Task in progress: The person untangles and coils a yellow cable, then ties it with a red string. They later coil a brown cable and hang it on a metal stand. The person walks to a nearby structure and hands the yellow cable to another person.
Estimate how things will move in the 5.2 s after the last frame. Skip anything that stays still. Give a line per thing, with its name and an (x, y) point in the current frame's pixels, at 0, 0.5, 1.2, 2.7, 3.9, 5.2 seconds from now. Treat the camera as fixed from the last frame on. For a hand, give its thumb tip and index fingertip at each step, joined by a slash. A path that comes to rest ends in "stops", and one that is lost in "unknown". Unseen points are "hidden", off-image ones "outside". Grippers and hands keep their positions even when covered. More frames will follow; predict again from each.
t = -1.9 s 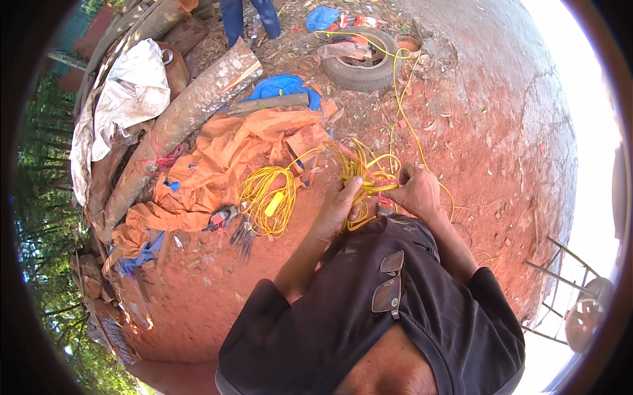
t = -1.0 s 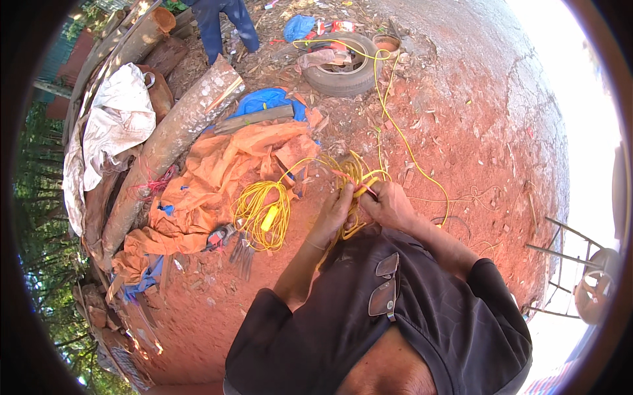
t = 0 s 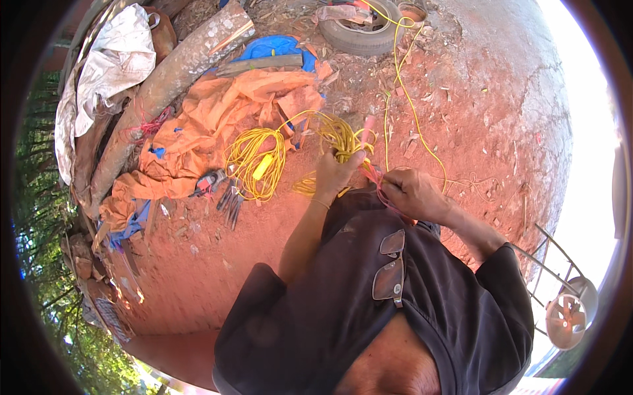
coiled yellow extension cable: (341, 146) (350, 143) (336, 147) (318, 171) (327, 170) (217, 187)
red string: (375, 178) (374, 178) (345, 169) (337, 200) (357, 205) (228, 189)
left hand: (360, 153)/(355, 159) (361, 144)/(356, 152) (348, 151)/(347, 159) (324, 169)/(322, 169) (331, 167)/(331, 170) (195, 184)/(196, 187)
right hand: (388, 185)/(391, 190) (370, 160)/(366, 165) (353, 175)/(358, 176) (351, 201)/(345, 197) (371, 200)/(370, 197) (395, 200)/(398, 199)

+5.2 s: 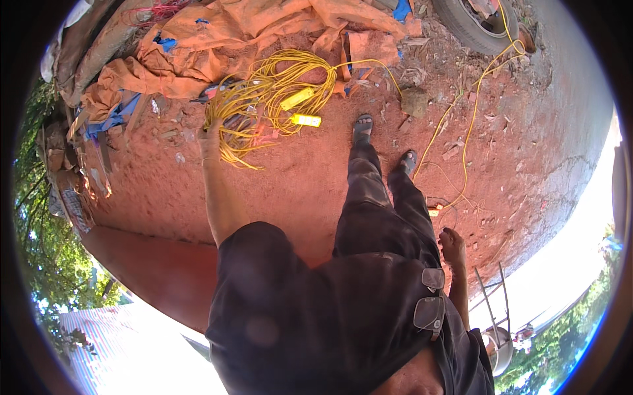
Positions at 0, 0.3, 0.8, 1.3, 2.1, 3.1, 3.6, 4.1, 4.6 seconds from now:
coiled yellow extension cable: (240, 118) (243, 122) (199, 127) (211, 91) (243, 75) (332, 64) stops
red string: (261, 133) (259, 128) (233, 150) (234, 121) (273, 104) hidden hidden hidden hidden
left hand: (217, 117)/(216, 118) (212, 113)/(209, 113) (155, 122)/(155, 120) (193, 88)/(189, 87) (234, 67)/(224, 72) (344, 132)/(336, 131) (385, 99)/(376, 102) (473, 50)/(462, 49) outside
right hand: (442, 236)/(442, 232) (446, 228)/(446, 224) (449, 211)/(446, 208) (447, 229)/(445, 226) (441, 222)/(439, 220) (446, 219)/(441, 218) (480, 199)/(473, 197) (499, 188)/(494, 186) (507, 176)/(500, 177)

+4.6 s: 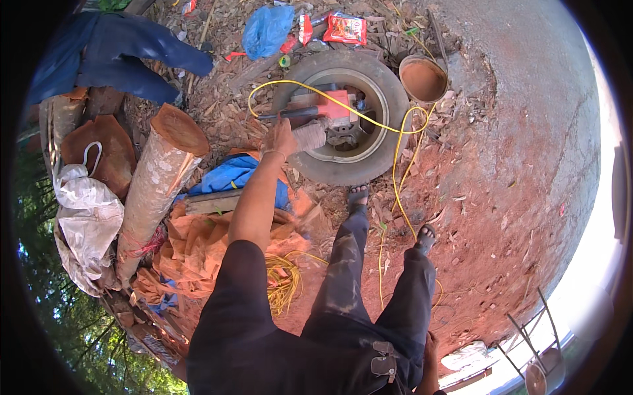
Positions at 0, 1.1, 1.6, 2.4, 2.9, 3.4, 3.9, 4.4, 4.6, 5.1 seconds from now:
red power tool with cloth dust bag: (326, 111) (323, 154) (280, 158) (312, 172) (321, 172) (307, 172) stops
yellow power cord with orange plug: (391, 128) (337, 120) (309, 122) (328, 147) (340, 156) (304, 174) (270, 165) (281, 154) (294, 161) (297, 143)
left hand: (291, 134)/(288, 123) (320, 158)/(308, 159) (286, 177)/(276, 184) (342, 186)/(338, 192) (355, 180)/(344, 185) (323, 197)/(321, 206) (307, 184)/(303, 188) (289, 173)/(291, 175) (290, 172)/(295, 173) (283, 177)/(286, 178)
right hand: (425, 332)/(420, 331) (489, 268)/(485, 270) (485, 232)/(484, 233) (337, 130)/(326, 125) (336, 144)/(337, 141) (289, 171)/(289, 171) (265, 163)/(263, 160) (280, 149)/(279, 145) (290, 140)/(290, 137) (400, 148)/(404, 146)

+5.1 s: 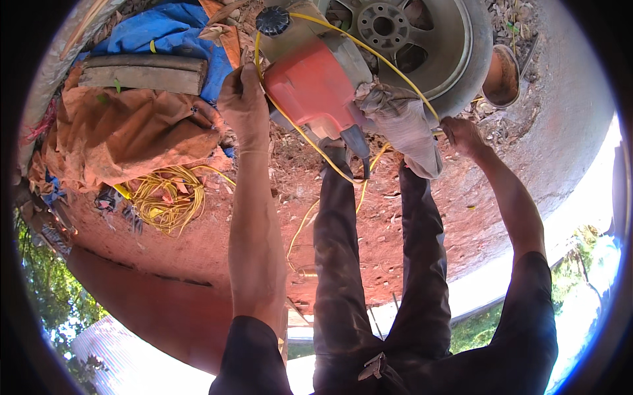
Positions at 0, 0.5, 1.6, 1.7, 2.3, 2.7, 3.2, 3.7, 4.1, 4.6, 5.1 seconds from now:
yellow power cord with orange plug: (297, 17) (287, 139) (311, 148) (311, 147) (336, 178) (325, 191) (337, 200) (289, 43) (257, 42) (256, 71) (241, 84)
left hand: (250, 67)/(253, 68) (321, 175)/(319, 174) (303, 144)/(320, 147) (305, 147)/(321, 150) (336, 187)/(336, 192) (321, 191)/(327, 182) (312, 179)/(311, 159) (307, 140)/(304, 144) (300, 131)/(274, 113) (294, 128)/(262, 103) (289, 127)/(250, 104)
right hand: (440, 127)/(444, 126) (387, 207)/(392, 213) (286, 248)/(288, 242) (286, 250)/(287, 245) (333, 249)/(325, 240) (317, 230)/(311, 230) (419, 286)/(413, 282) outside outside (394, 66)/(392, 63) (400, 160)/(396, 152)

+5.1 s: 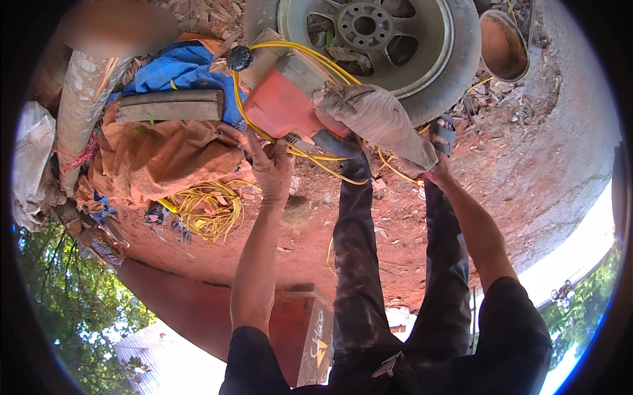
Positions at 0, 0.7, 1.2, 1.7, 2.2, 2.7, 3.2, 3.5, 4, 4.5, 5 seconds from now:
yellow power cord with orange plug: (242, 109) (291, 141) (327, 188) (338, 166) (228, 95) (251, 79) (251, 89) (272, 125) (276, 129) (276, 129) (284, 129)
left hand: (282, 140)/(247, 125) (301, 180)/(308, 157) (328, 173)/(320, 147) (323, 160)/(316, 151) (271, 131)/(256, 122) (266, 120)/(240, 102) (260, 122)/(238, 107) (304, 144)/(297, 138) (327, 145)/(321, 140) (330, 149)/(326, 143) (334, 148)/(337, 149)
right hand: (413, 156)/(409, 149) (318, 191)/(325, 191) (338, 256)/(341, 248) (509, 224)/(504, 222) outside (290, 19)/(286, 11) (407, 69)/(401, 59) (410, 114)/(408, 105) (397, 129)/(389, 124) (374, 157)/(363, 155) (412, 140)/(399, 125)

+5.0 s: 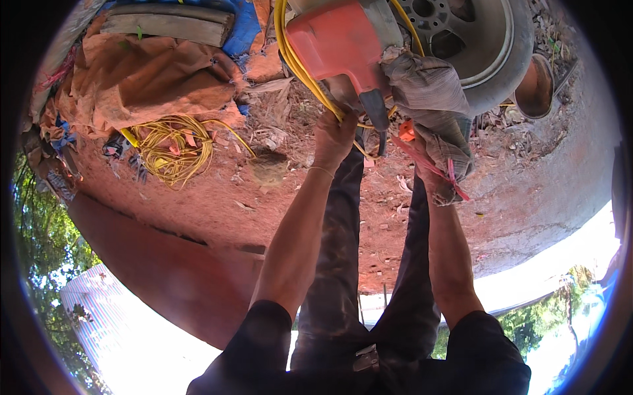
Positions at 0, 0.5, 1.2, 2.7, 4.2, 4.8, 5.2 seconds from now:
yellow power cord with orange plug: (302, 74) (301, 72) (299, 71) (294, 78) (319, 72) (303, 74) (271, 62)
left hand: (355, 112)/(356, 114) (359, 118)/(362, 117) (356, 113)/(355, 106) (362, 112)/(371, 113) (372, 121)/(374, 120) (365, 116)/(373, 120) (352, 114)/(363, 116)
right hand: (436, 132)/(426, 113) (408, 129)/(411, 114) (416, 127)/(417, 112) (410, 117)/(408, 102) (429, 118)/(436, 104) (450, 108)/(459, 95) (418, 116)/(424, 98)

